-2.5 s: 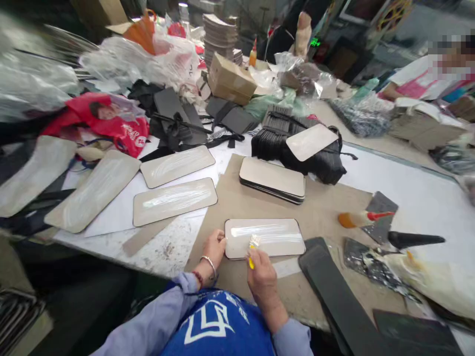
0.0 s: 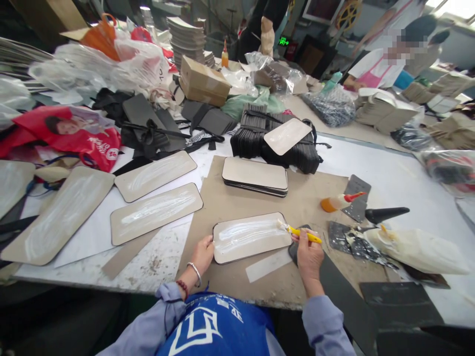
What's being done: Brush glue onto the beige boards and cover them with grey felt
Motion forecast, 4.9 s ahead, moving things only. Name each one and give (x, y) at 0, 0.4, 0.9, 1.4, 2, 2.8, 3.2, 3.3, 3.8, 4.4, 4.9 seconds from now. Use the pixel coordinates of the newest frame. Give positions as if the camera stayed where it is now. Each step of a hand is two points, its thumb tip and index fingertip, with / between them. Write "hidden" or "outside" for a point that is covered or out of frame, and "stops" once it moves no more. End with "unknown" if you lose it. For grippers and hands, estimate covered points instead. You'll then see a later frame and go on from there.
yellow-handled glue brush: (298, 232) (269, 248) (234, 272) (301, 266) (275, 232) (269, 232) (275, 242) (268, 236) (260, 233) (270, 223) (259, 229)
beige board with dark edge: (252, 237) (249, 240) (245, 242) (230, 243) (230, 242) (207, 240) (200, 253) (199, 253) (201, 252) (194, 253) (198, 253)
beige board with dark edge: hidden hidden hidden hidden hidden (242, 209) (248, 217) (248, 215) stops
left hand: (214, 245)/(217, 247) (212, 247)/(214, 248) (214, 251)/(217, 247) (199, 252)/(199, 246) (196, 253)/(196, 247) (171, 255)/(174, 246) (169, 262)/(171, 255) (168, 264)/(171, 256) (168, 267)/(172, 259) (163, 271)/(165, 263) (169, 269)/(172, 260)
right hand: (301, 229)/(301, 229) (271, 253)/(269, 247) (232, 279)/(228, 273) (300, 245)/(298, 250) (274, 237)/(272, 236) (274, 237)/(269, 237) (277, 242)/(272, 242) (268, 238)/(267, 238) (255, 232)/(261, 235) (265, 224)/(271, 229) (258, 216)/(257, 225)

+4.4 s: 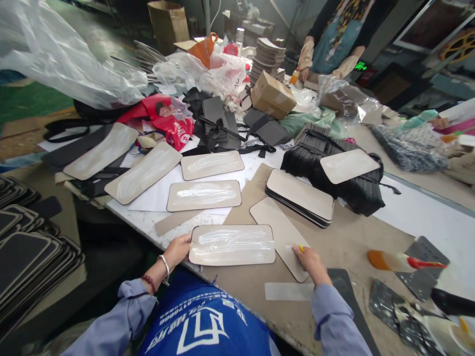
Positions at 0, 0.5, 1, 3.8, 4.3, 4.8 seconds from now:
yellow-handled glue brush: (302, 249) (296, 251) (266, 245) hidden (326, 299) (343, 290)
beige board with dark edge: (232, 245) (238, 247) (239, 248) (165, 125) (171, 126) (171, 126)
left hand: (198, 248)/(200, 242) (201, 249)/(205, 242) (202, 250)/(206, 244) (151, 135)/(145, 133) (256, 213)/(258, 207) (251, 227)/(250, 225)
right hand: (296, 248)/(300, 256) (302, 238)/(292, 246) (267, 238)/(266, 242) unknown

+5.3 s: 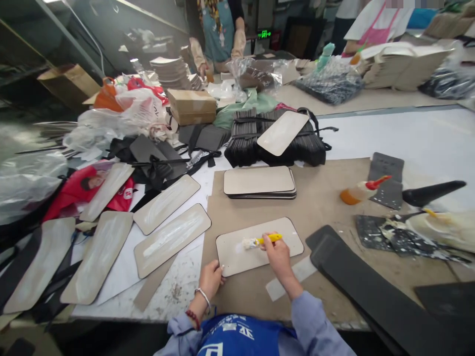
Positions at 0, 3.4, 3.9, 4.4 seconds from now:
yellow-handled glue brush: (262, 240) (252, 245) (272, 239) (290, 234)
beige board with dark edge: (259, 246) (245, 252) stops
left hand: (222, 267)/(221, 271) (212, 264)/(211, 268) stops
right hand: (263, 234)/(263, 236) (255, 241)/(259, 240) unknown

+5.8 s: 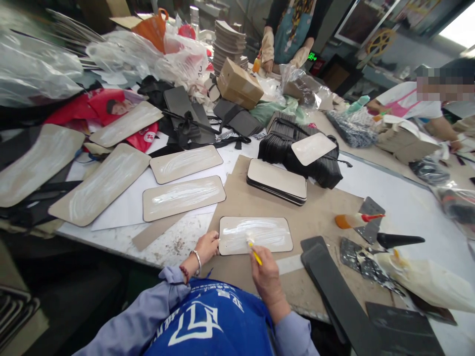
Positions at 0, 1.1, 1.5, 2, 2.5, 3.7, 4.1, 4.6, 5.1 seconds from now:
yellow-handled glue brush: (255, 252) (326, 250) (354, 266) (347, 251) (360, 263) (295, 196) (295, 193) (315, 229) (352, 296)
beige board with dark edge: (255, 235) (256, 212) (262, 212) stops
beige board with dark edge: (277, 178) (277, 178) (277, 178) (281, 178) (329, 167) (340, 152) (373, 107) (362, 168) (250, 261)
left hand: (218, 241)/(221, 243) (226, 210)/(227, 212) (254, 183)/(249, 179) (259, 173)/(260, 174) (351, 165)/(351, 162) (355, 132)/(361, 127) (398, 68)/(422, 57) (394, 143)/(424, 128) (218, 276)/(212, 272)
right hand: (257, 252)/(254, 246) (334, 250)/(326, 250) (368, 267)/(356, 267) (360, 251)/(348, 252) (377, 265)/(367, 266) (300, 186)/(296, 186) (298, 181)/(296, 184) unknown

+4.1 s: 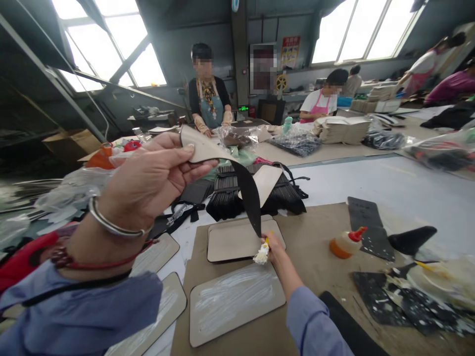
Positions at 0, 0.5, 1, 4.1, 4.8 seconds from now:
yellow-handled glue brush: (265, 247) (299, 302) outside outside outside
beige board with dark edge: (234, 170) (237, 249) outside (249, 346) (256, 353)
left hand: (201, 154)/(198, 148) (163, 286)/(161, 272) outside outside outside

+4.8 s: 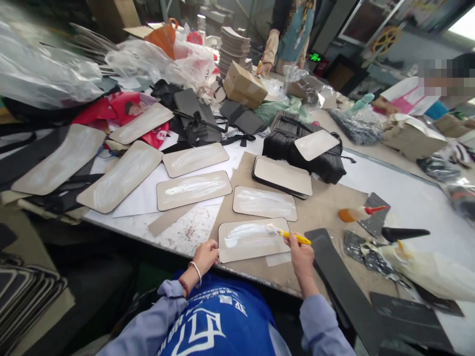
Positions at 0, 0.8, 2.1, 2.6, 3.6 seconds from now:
yellow-handled glue brush: (288, 235) (205, 241) (301, 225) (323, 219) (317, 188)
beige board with dark edge: (254, 239) (229, 234) hidden (178, 219) (178, 219)
left hand: (217, 253)/(218, 252) (175, 249)/(175, 247) unknown
right hand: (290, 234)/(288, 234) (204, 241)/(206, 238) (307, 221)/(300, 224) (332, 214)/(323, 218) (315, 192)/(315, 193)

